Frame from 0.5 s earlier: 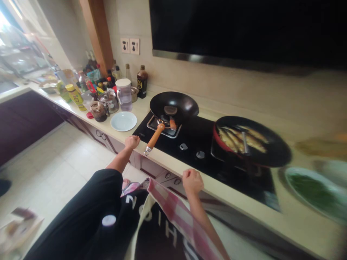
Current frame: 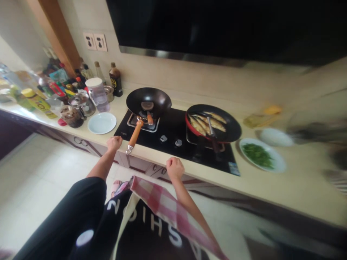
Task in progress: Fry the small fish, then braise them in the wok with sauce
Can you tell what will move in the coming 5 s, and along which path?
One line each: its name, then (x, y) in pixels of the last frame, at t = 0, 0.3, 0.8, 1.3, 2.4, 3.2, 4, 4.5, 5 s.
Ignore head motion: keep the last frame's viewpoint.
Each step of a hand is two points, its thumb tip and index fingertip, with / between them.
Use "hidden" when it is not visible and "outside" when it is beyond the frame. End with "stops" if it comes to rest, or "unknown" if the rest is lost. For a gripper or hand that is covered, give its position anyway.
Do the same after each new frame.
metal spatula with light wooden handle: (149, 114) (149, 114) (149, 114) (149, 114) hidden (146, 104) (147, 103) (148, 103) (146, 106)
left hand: (120, 137)/(120, 141) (121, 137)/(120, 141) (121, 137)/(120, 141) (121, 137)/(120, 141) (143, 135)/(141, 136) stops
right hand: (171, 160)/(171, 161) (171, 159)/(171, 161) (171, 160)/(171, 161) (166, 137)/(168, 132) unknown

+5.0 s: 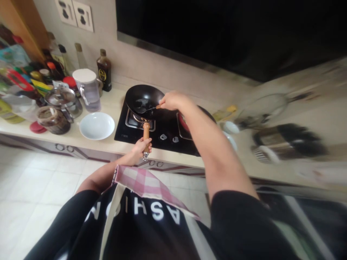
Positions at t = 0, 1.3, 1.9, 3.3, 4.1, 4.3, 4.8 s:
metal spatula with light wooden handle: (153, 108) hidden (159, 107) (156, 122) stops
left hand: (153, 138)/(149, 140) (152, 138)/(148, 139) (153, 137)/(149, 140) (152, 138)/(149, 142) (142, 142)/(147, 148) stops

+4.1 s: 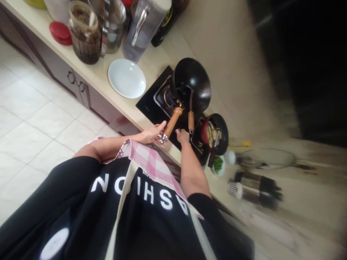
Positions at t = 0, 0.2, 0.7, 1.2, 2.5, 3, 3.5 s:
metal spatula with light wooden handle: (191, 110) (191, 110) (191, 110) (192, 110) hidden (204, 96) (212, 93)
left hand: (168, 121)/(166, 129) (168, 121)/(167, 129) (167, 121)/(167, 129) (169, 120)/(169, 128) (174, 126)/(168, 128) (173, 126)/(168, 129) (176, 121)/(170, 127)
right hand: (178, 130)/(181, 132) (178, 130)/(181, 132) (178, 130)/(181, 132) (200, 124)/(189, 126) unknown

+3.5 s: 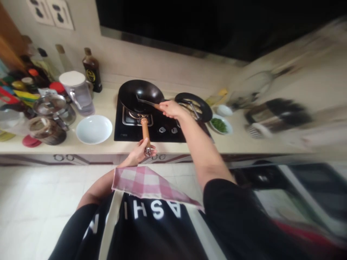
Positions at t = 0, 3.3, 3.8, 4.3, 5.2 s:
red frying pan with black interior: (194, 108) (229, 88) (154, 92) (107, 96) (125, 96)
black spatula with steel shaft and dark handle: hidden hidden (213, 82) (181, 99) (184, 71)
metal spatula with light wooden handle: (152, 104) (156, 117) stops
plump fried fish: hidden (259, 86) (200, 68) (165, 93) (164, 107)
short fried fish: hidden (245, 80) (167, 80) (123, 78) (136, 82)
slender fried fish: hidden (226, 96) (157, 100) (114, 108) (127, 107)
slender fried fish: hidden (218, 97) (147, 105) (101, 117) (116, 113)
left hand: (149, 136)/(150, 142) (219, 134)/(209, 136) (158, 142)/(150, 147) (126, 171)/(117, 176) (136, 155)/(123, 165)

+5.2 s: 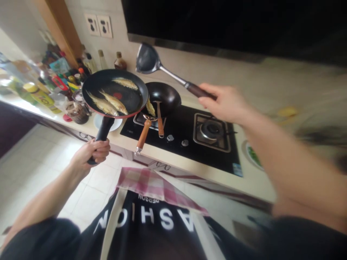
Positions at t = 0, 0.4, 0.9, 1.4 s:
red frying pan with black interior: (115, 93) (122, 93) (120, 93) (126, 94)
black spatula with steel shaft and dark handle: (175, 77) (163, 82) (160, 99) (158, 100)
short fried fish: (126, 83) (133, 84) (124, 91) (118, 93)
slender fried fish: (115, 103) (121, 104) (118, 102) (123, 104)
slender fried fish: (104, 105) (110, 106) (107, 105) (114, 107)
right hand: (199, 100)/(195, 93) (182, 104)/(182, 94) (180, 106)/(178, 103) (178, 105)/(174, 102)

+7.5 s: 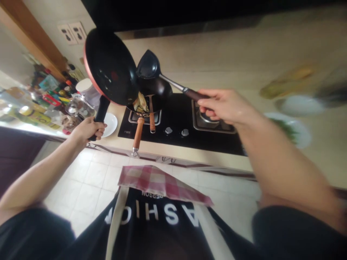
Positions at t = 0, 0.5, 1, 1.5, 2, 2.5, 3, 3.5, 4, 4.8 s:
red frying pan with black interior: (111, 67) (121, 60) (113, 66) (131, 78) (223, 81) (230, 95) (223, 100) (222, 103) stops
black spatula with steel shaft and dark handle: (175, 84) (180, 87) (169, 82) (157, 76) (238, 93) (236, 109) (229, 116) stops
left hand: (110, 128)/(101, 124) (110, 128)/(104, 121) (118, 125)/(110, 123) (134, 128)/(127, 127) (210, 137)/(197, 134) (230, 139)/(219, 136) (231, 140)/(221, 140) (189, 145)/(192, 148) (137, 133)/(143, 138) (144, 135)/(145, 139)
right hand: (193, 102)/(192, 91) (205, 109)/(202, 96) unknown

